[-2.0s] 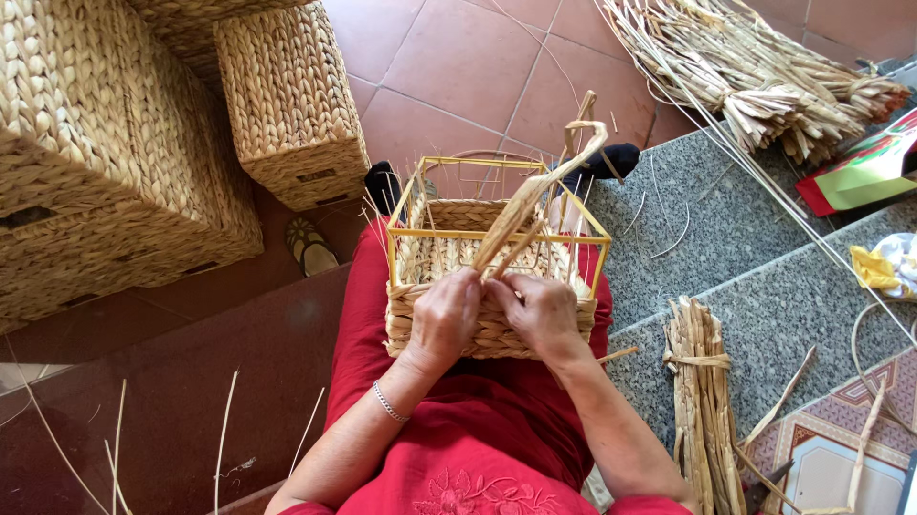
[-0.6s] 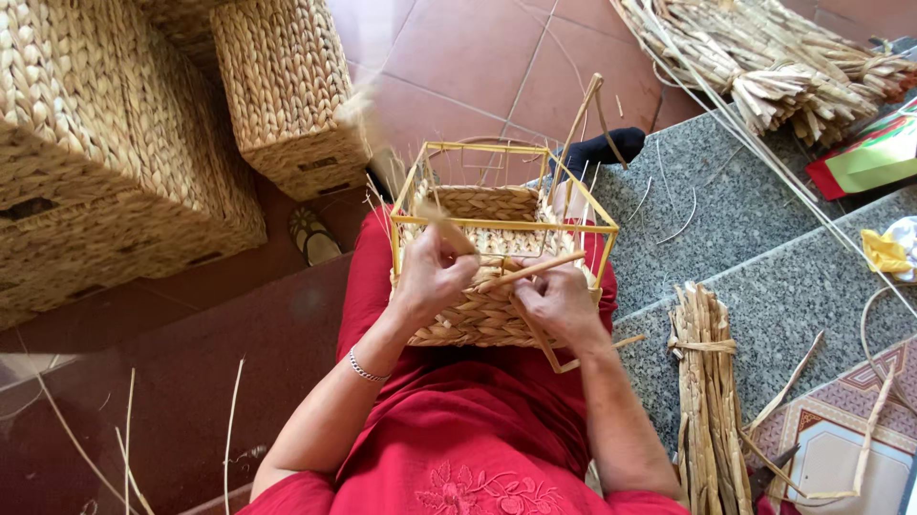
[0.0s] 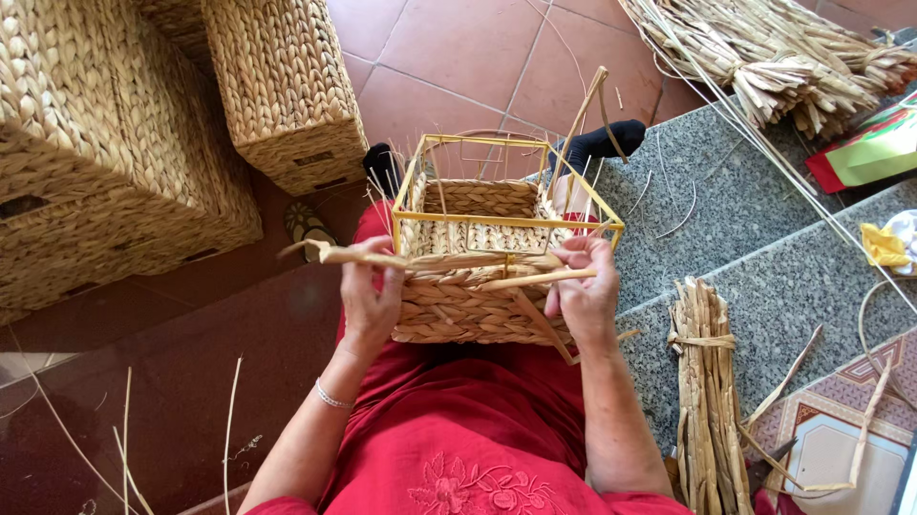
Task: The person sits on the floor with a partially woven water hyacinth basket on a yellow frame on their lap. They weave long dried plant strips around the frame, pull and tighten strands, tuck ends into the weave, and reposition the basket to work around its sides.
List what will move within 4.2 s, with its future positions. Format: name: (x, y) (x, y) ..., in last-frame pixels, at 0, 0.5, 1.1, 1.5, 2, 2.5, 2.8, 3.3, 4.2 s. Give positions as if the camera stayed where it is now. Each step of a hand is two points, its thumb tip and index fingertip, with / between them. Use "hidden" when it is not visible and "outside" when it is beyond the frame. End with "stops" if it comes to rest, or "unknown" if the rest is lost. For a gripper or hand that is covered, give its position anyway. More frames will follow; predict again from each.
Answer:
partly woven basket on yellow frame: (499, 246) (491, 239) (480, 240) stops
long dried water hyacinth strip: (375, 259) (395, 230) (365, 231) (401, 232) (370, 249) (379, 332) (354, 301) (483, 265) (480, 251)
left hand: (403, 258)/(390, 242) (391, 229)/(396, 237) (358, 245)/(348, 226) (391, 230)/(393, 235) (421, 260)/(413, 257) (469, 267)/(466, 255) (441, 258)/(437, 250) (467, 270)/(462, 252) (319, 256)/(326, 237)
right hand: (557, 269)/(568, 247) (542, 279)/(537, 267) (516, 264)/(515, 255) (526, 260)/(521, 261) (526, 268)/(523, 269) (535, 258)/(538, 264) (597, 281)/(587, 291) (622, 279)/(603, 285) (633, 313)/(632, 309)

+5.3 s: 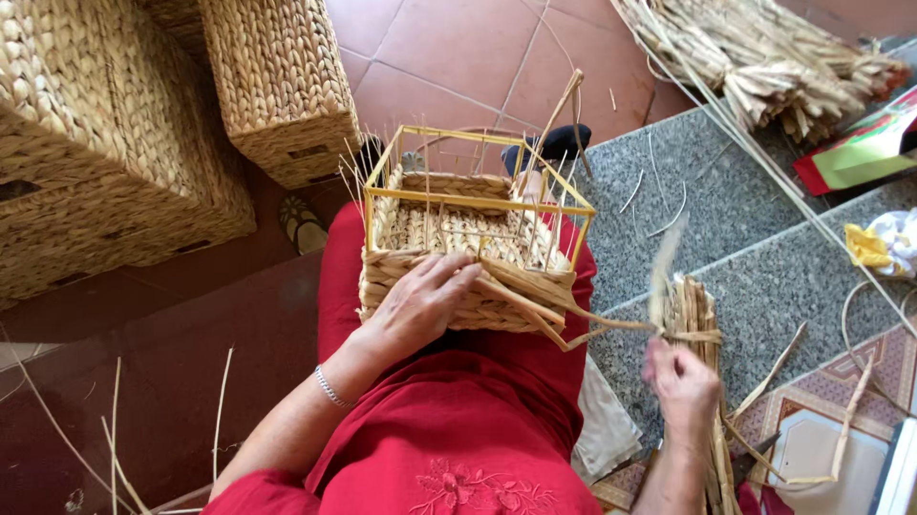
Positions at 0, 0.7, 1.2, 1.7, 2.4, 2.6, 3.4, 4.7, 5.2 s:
long dried water hyacinth strip: (623, 325) (597, 320) (597, 320) (597, 320) (597, 320) (597, 320) (597, 320) hidden hidden
left hand: (458, 294)/(476, 267) (478, 279)/(478, 260) (479, 264)/(469, 237) (487, 280)/(476, 266) (467, 276)/(482, 266) (471, 257)/(463, 259) (486, 261)/(476, 268) (499, 291)/(505, 254) (491, 274)/(488, 267)
right hand: (656, 342)/(649, 359) (520, 308)/(524, 284) (494, 253)/(495, 245) (489, 250)/(487, 237) (527, 303)/(527, 301) (531, 300)/(534, 274) (528, 294)/(522, 272) (535, 274)/(548, 266) (527, 286)/(549, 291)

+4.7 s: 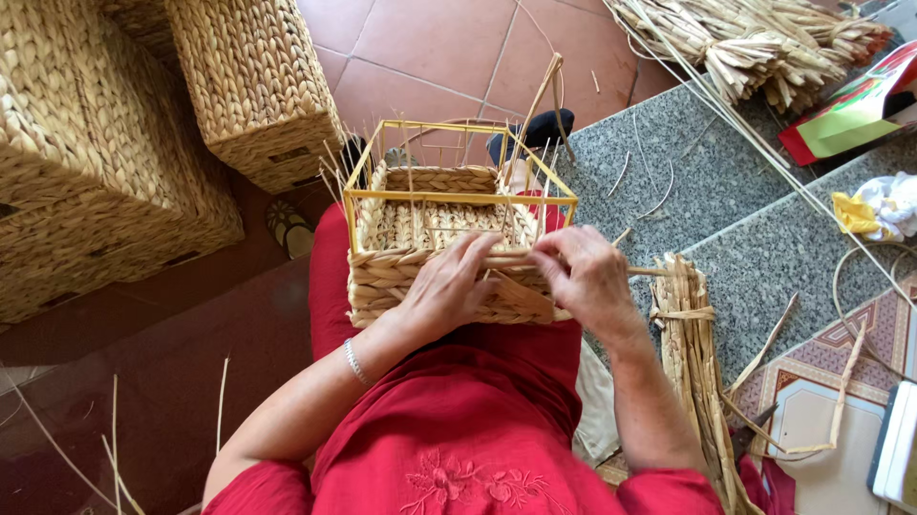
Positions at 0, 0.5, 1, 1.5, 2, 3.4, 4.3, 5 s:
partly woven basket on yellow frame: (456, 229) (455, 227) (465, 221) (461, 223) (454, 226) (444, 234) (438, 230) (431, 230)
left hand: (492, 281)/(496, 244) (483, 265)/(480, 258) (493, 231)/(497, 233) (496, 248)/(501, 224) (498, 269)/(515, 240) (503, 248)/(509, 193) (502, 256)/(502, 235) (501, 288)/(507, 278)
right hand: (527, 262)/(540, 253) (520, 274)/(542, 278) (525, 294)/(540, 288) (545, 252)/(573, 253) (579, 261)/(591, 256) (544, 299)/(560, 283) (525, 263)/(526, 253) (525, 257)/(547, 262)

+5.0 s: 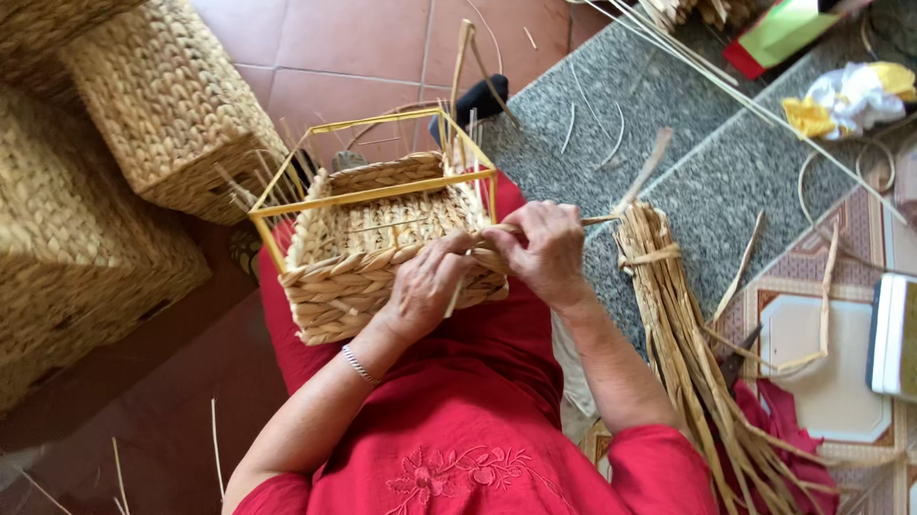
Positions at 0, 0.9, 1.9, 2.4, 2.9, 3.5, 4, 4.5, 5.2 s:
partly woven basket on yellow frame: (384, 226) (354, 234) (366, 225) (384, 227) (395, 224) (401, 221) (396, 222) (390, 225) (386, 225)
long dried water hyacinth strip: hidden hidden (600, 314) (489, 281) (512, 234) (546, 173) (550, 254) (553, 223) (603, 205)
left hand: (466, 268)/(468, 257) (432, 252)/(430, 225) (508, 319)/(517, 275) (434, 314)/(427, 314) (494, 266)/(509, 266) (492, 250)/(494, 273) (500, 306)/(492, 288) (467, 241)/(462, 220) (467, 268)/(466, 259)
right hand: (483, 232)/(506, 233) (644, 271)/(648, 273) (567, 301)/(578, 303) (553, 274)/(522, 270) (548, 175)/(531, 172) (624, 60)/(610, 66) (636, 234)/(635, 223) (521, 233)/(533, 224) (477, 234)/(492, 231)

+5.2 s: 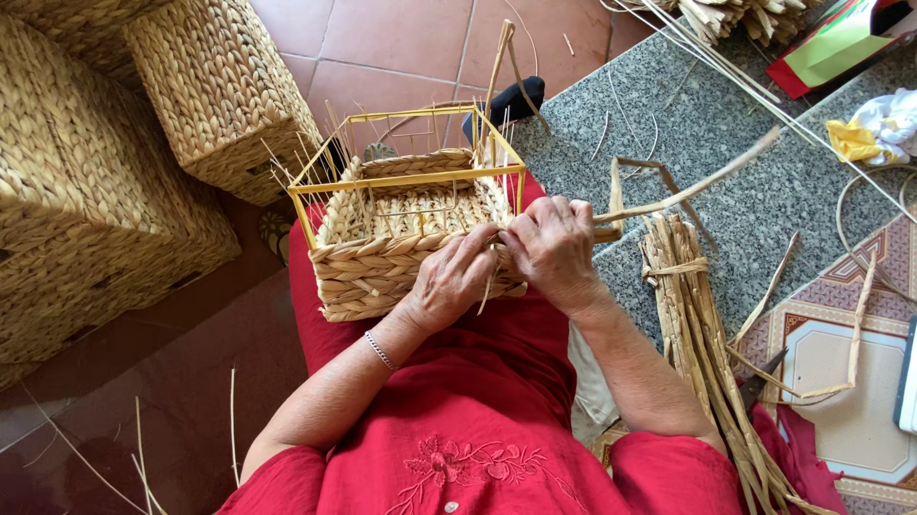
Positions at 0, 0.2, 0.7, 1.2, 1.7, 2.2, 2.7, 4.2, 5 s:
partly woven basket on yellow frame: (411, 217) (413, 218) (412, 216) (413, 216) (411, 216) (412, 216) (406, 217) (415, 172) (474, 151)
long dried water hyacinth strip: (630, 213) (611, 243) (575, 230) (624, 173) (486, 134) (467, 148) (454, 165) hidden hidden
left hand: (487, 266)/(487, 256) (500, 240)/(495, 232) (499, 231)/(505, 209) (504, 247)/(509, 234) (501, 242)/(503, 220) (487, 256)/(499, 215) (473, 273)/(484, 258) (487, 106)/(480, 119) (384, 149)/(377, 155)
right hand: (500, 233)/(516, 232) (511, 246)/(521, 236) (526, 288)/(538, 270) (578, 202)/(571, 203) (523, 207)/(520, 192) (560, 194)/(541, 201) (580, 205)/(568, 206) (604, 135)/(605, 127) (536, 88)/(529, 91)

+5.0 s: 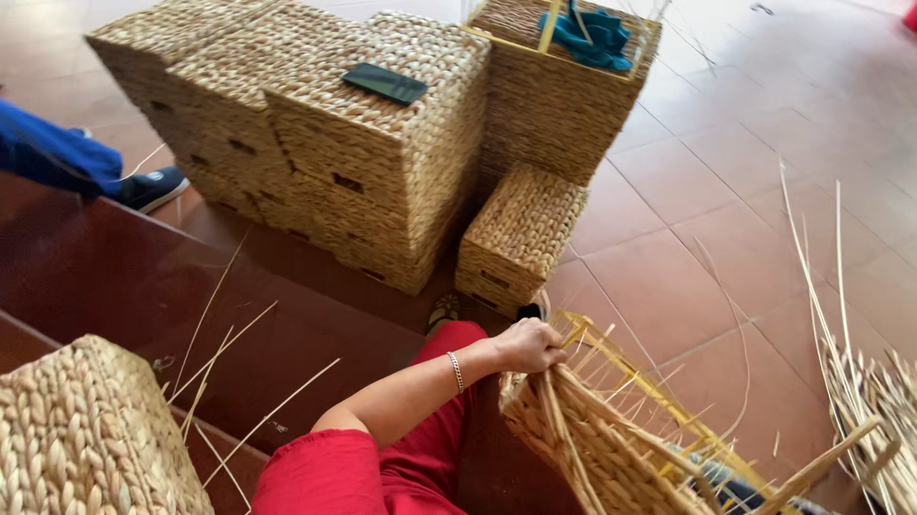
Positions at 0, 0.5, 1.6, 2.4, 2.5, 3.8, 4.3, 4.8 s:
partly woven basket on yellow frame: (623, 436) (598, 441) (618, 474) (605, 481) stops
left hand: (564, 359)/(554, 355) (518, 372)/(510, 368) (532, 387)/(513, 386) (497, 399)/(493, 384) (491, 398)/(494, 369) (479, 422)/(491, 414) (503, 405)/(501, 398) (498, 409)/(496, 411)
right hand: (723, 457)/(711, 449) (689, 465)/(697, 460) (513, 452)/(519, 432) (535, 446)/(543, 458) (534, 449)/(545, 456) (516, 431)/(532, 430) (506, 449)/(528, 460) outside

